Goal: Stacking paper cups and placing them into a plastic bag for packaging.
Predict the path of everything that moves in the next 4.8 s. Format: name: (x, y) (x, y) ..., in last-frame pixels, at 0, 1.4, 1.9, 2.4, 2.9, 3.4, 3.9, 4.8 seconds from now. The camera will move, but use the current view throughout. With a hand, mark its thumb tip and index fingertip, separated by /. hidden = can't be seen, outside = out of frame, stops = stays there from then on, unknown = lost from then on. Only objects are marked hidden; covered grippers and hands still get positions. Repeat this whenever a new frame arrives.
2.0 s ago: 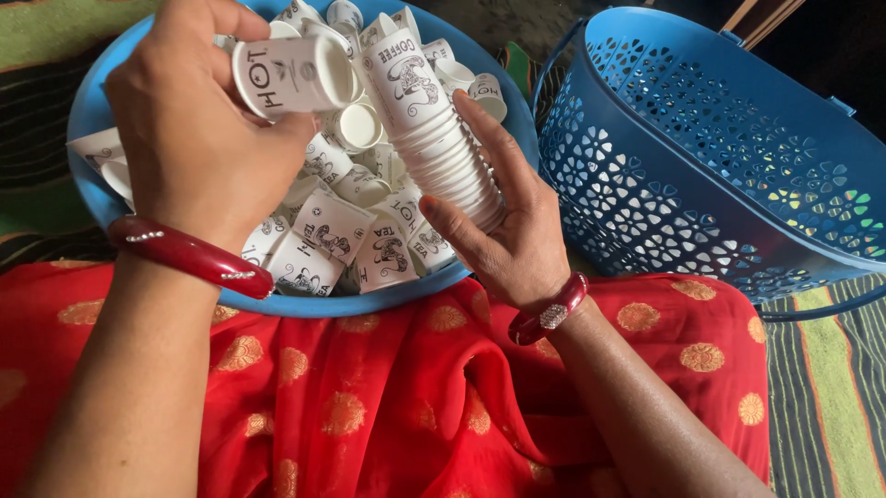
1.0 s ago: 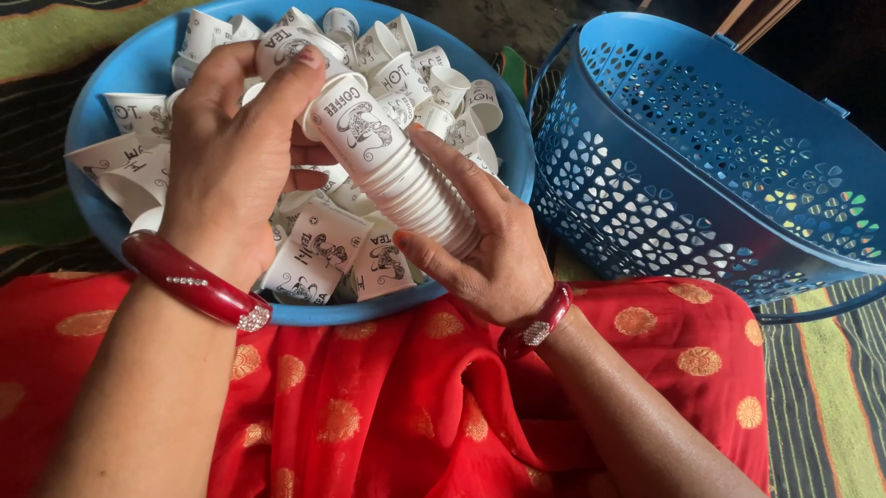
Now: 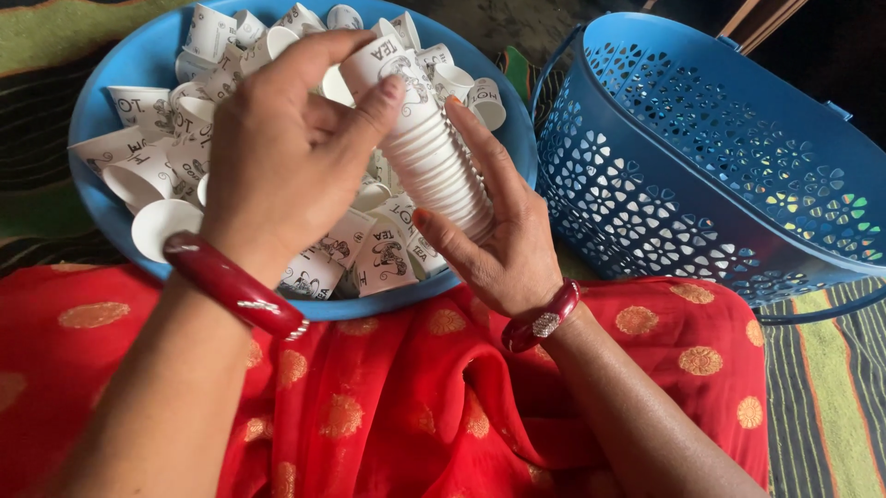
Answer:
stack of paper cups: (432, 159) (416, 147) (408, 153) (409, 161) (416, 171) (417, 173) (463, 139) (473, 139)
printed paper cup: (386, 75) (374, 82) (364, 99) hidden hidden hidden hidden hidden
printed paper cup: hidden (265, 68) (281, 39) (353, 80) (384, 94) (390, 72) (457, 29) (476, 45)
blue basin of paper cups: (303, 155) (303, 155) (303, 155) (303, 155) (303, 155) (303, 155) (290, 138) (234, 94)
left hand: (393, 90)/(361, 43) (320, 118)/(245, 28) (319, 103)/outside (363, 139)/(347, 19) (386, 160)/(388, 31) (420, 123)/(384, 19) (106, 198)/(100, 179) (119, 178)/(139, 167)
right hand: (412, 221)/(457, 105) (405, 219)/(446, 110) (405, 229)/(434, 115) (402, 232)/(438, 117) (403, 267)/(443, 105) (403, 221)/(442, 98) (456, 171)/(503, 67) (468, 166)/(519, 84)

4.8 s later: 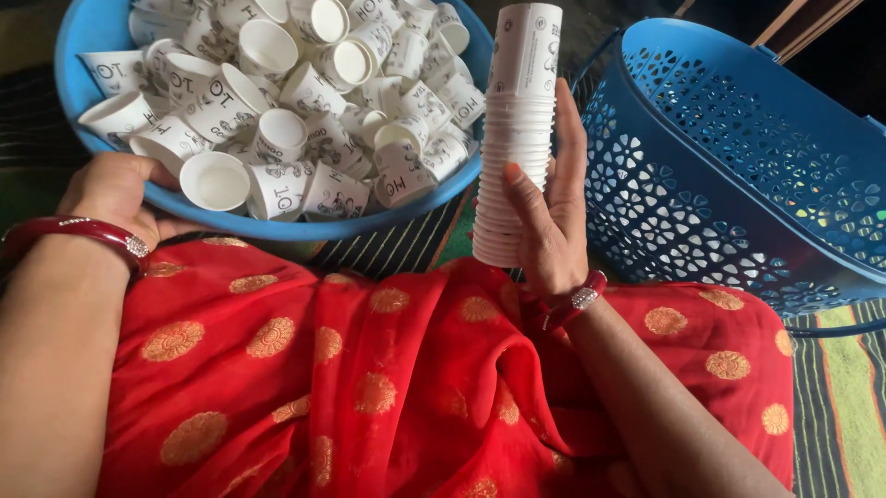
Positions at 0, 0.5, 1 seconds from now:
stack of paper cups: (516, 142) (512, 143) (442, 178)
printed paper cup: (526, 50) (529, 70) (438, 116)
blue basin of paper cups: (277, 91) (241, 83) (229, 61)
left hand: (168, 169)/(185, 159) (124, 148)/(153, 159) (90, 104)/(16, 85)
right hand: (513, 168)/(564, 89) (508, 156)/(558, 107) (435, 195)/(473, 139)

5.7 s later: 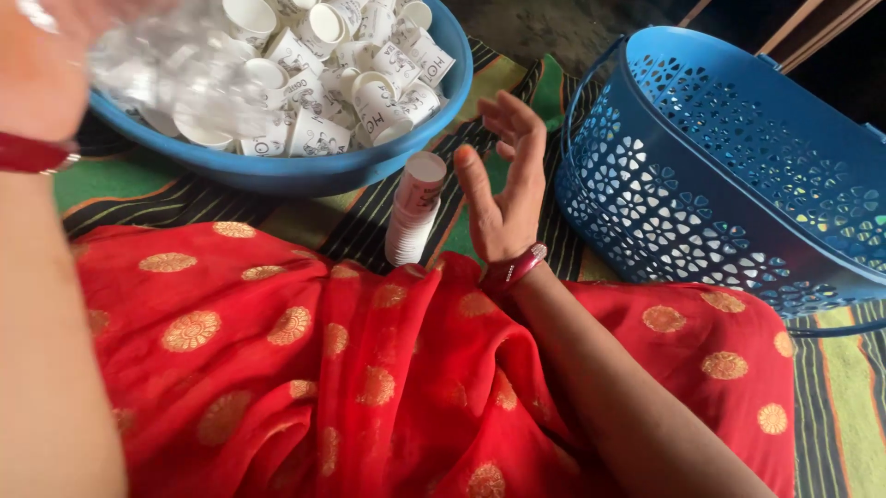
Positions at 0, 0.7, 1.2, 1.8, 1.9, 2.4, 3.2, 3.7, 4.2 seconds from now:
clear plastic bag: (187, 69) (515, 119) (486, 63) (496, 101) (492, 102) (485, 141) (474, 139) (511, 124) (524, 195)
left hand: outside (458, 182)/(475, 122) (388, 82)/(356, 19) (377, 32)/(379, 49) (384, 39)/(382, 64) (452, 59)/(444, 57) (401, 1)/(388, 42) (427, 86)/(412, 82) (389, 70)/(378, 58)
right hand: (458, 154)/(505, 97) (622, 43)/(628, 12) (656, 40)/(656, 46) (663, 87)/(647, 96) (634, 84)/(638, 97) (469, 121)/(474, 65) (458, 180)/(463, 58) (475, 128)/(510, 26) (479, 139)/(502, 61)

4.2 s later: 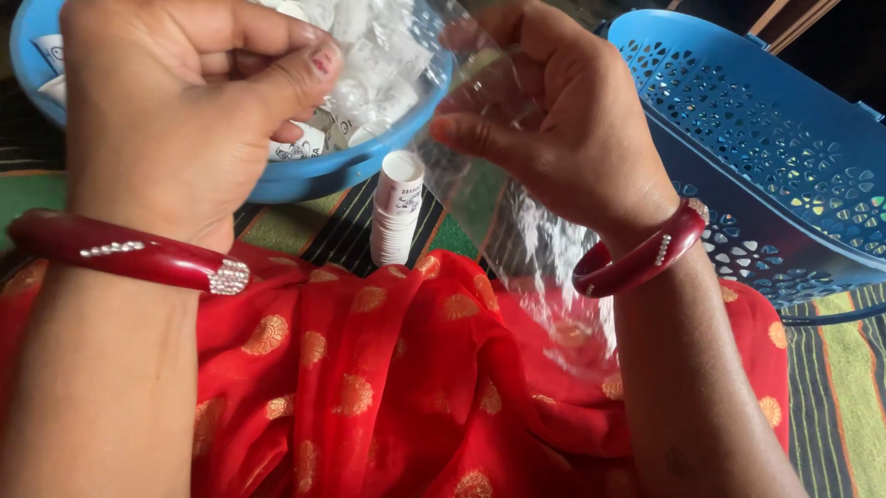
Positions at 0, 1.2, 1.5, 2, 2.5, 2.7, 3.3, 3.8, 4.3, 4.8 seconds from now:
clear plastic bag: (491, 187) (506, 108) (473, 142) (527, 100) (524, 131) (500, 118) (453, 73) (459, 69) (467, 76) (519, 68)
left hand: (335, 56)/(322, 43) (439, 104)/(455, 139) (380, 68)/(410, 115) (349, 32)/(396, 146) (498, 126)/(482, 185) (457, 145)/(458, 132) (358, 53)/(350, 66) (334, 44)/(311, 46) (381, 70)/(375, 52) outside
right hand: (441, 128)/(462, 43) outside outside outside outside outside outside outside (479, 109)/(468, 66) (527, 58)/outside

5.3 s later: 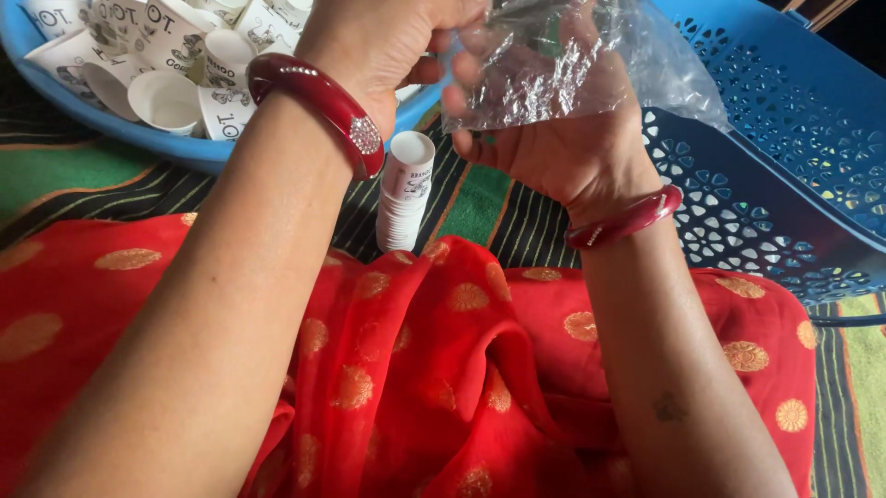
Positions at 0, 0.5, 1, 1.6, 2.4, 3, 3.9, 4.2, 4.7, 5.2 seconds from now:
stack of paper cups: (404, 194) (404, 194) (404, 194) (404, 194) (404, 194) (404, 194) (430, 176) (422, 179) (423, 171) (417, 177)
printed paper cup: (410, 163) (410, 163) (410, 163) (410, 163) (410, 163) (410, 163) (437, 155) (428, 161) (427, 148) (419, 154)
clear plastic bag: (574, 69) (544, 93) (543, 107) (506, 133) (496, 159) (498, 165) (489, 154) (479, 153) (479, 146) (499, 83)
left hand: (481, 7)/(475, 17) (463, 21)/(458, 28) (437, 36)/(434, 32) (400, 90)/(395, 79) (399, 138)/(389, 133) (387, 168)/(380, 165) (429, 197)/(400, 132) (432, 208)/(406, 171) (449, 189)/(403, 138) (439, 205)/(405, 164)
right hand: outside/(478, 29) (534, 19)/(469, 47) (543, 16)/(492, 30) (449, 81)/(425, 89) (442, 124)/(424, 112) (427, 144)/(418, 145) (431, 167)/(426, 161) (427, 160)/(428, 165) (412, 167)/(395, 162) (427, 153)/(436, 84)

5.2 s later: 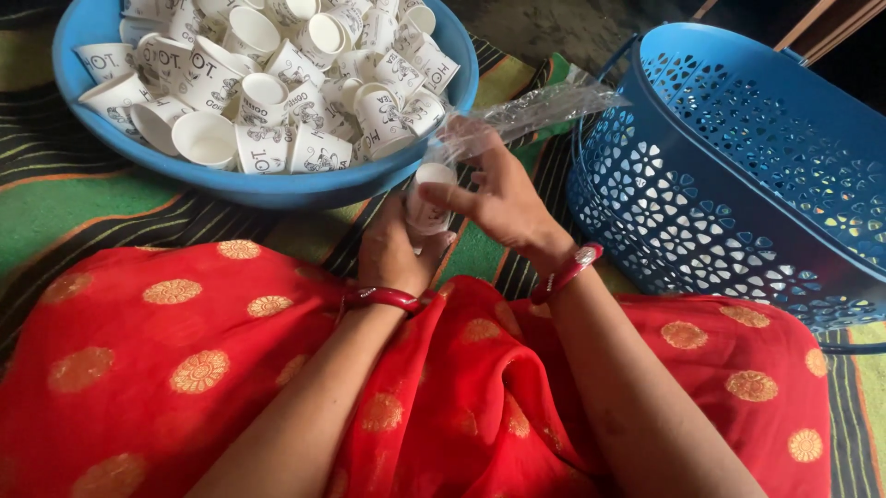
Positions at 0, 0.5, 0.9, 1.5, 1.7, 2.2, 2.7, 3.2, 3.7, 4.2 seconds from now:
printed paper cup: (432, 192) (431, 191) (428, 195) (429, 194) (429, 191) (452, 198) (434, 196) stops
clear plastic bag: (505, 122) (492, 130) (451, 131) (450, 144) (449, 144) (470, 165) (447, 162) (449, 161) (440, 174) (435, 177)
left hand: (450, 234)/(417, 196) (426, 241)/(411, 233) (435, 234)/(412, 188) (442, 238)/(413, 204) (436, 235)/(412, 202) (390, 243)/(386, 249) (387, 240)/(391, 249) (376, 246)/(385, 252) (395, 257)/(399, 243) (404, 270)/(396, 248)
right hand: (438, 188)/(446, 124) (393, 219)/(436, 169) (399, 240)/(424, 189) (415, 263)/(424, 230) (438, 267)/(443, 250) (428, 263)/(440, 254) (426, 264)/(441, 249) (428, 261)/(439, 239) (437, 259)/(437, 234) (429, 275)/(440, 252)

